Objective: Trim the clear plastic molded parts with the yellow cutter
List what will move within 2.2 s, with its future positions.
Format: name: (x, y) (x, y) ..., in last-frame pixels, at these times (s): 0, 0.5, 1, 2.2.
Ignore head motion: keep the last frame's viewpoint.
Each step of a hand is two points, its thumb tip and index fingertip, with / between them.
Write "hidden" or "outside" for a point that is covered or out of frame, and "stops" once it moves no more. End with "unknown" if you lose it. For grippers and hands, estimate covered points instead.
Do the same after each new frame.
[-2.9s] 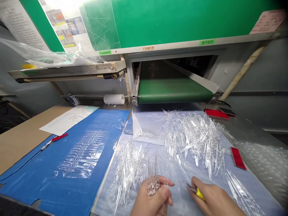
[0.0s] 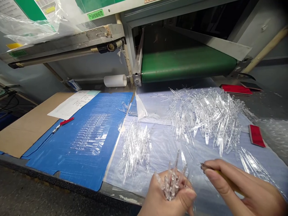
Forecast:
yellow utility cutter: hidden (245, 184) (279, 189) (235, 174)
bunch of clear plastic parts: (172, 182) (179, 180) (197, 177) (182, 171)
single clear plastic part: hidden (225, 192) (242, 191) (199, 182)
left hand: (200, 185)/(189, 192) (206, 192)/(196, 185) (238, 198)/(229, 193) (209, 181)/(206, 186)

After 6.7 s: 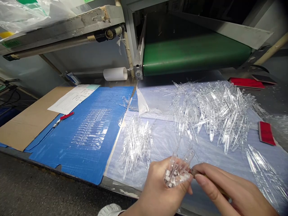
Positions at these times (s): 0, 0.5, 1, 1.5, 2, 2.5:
yellow utility cutter: hidden hidden hidden (221, 167) (210, 164) (222, 189)
bunch of clear plastic parts: (177, 171) (181, 173) (173, 170) (172, 169) (167, 173) (174, 169)
left hand: (193, 175)/(190, 185) (193, 176)/(187, 188) (194, 180)/(190, 192) (193, 176)/(190, 181) (179, 162)/(176, 164) (195, 170)/(195, 170)

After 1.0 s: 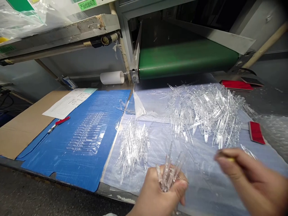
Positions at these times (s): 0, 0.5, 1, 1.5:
yellow utility cutter: hidden (214, 168) (205, 165) (214, 190)
bunch of clear plastic parts: (169, 173) (168, 172) (163, 176) (169, 172)
left hand: (189, 182)/(185, 195) (188, 178)/(185, 183) (174, 164)/(172, 166) (189, 172)/(190, 172)

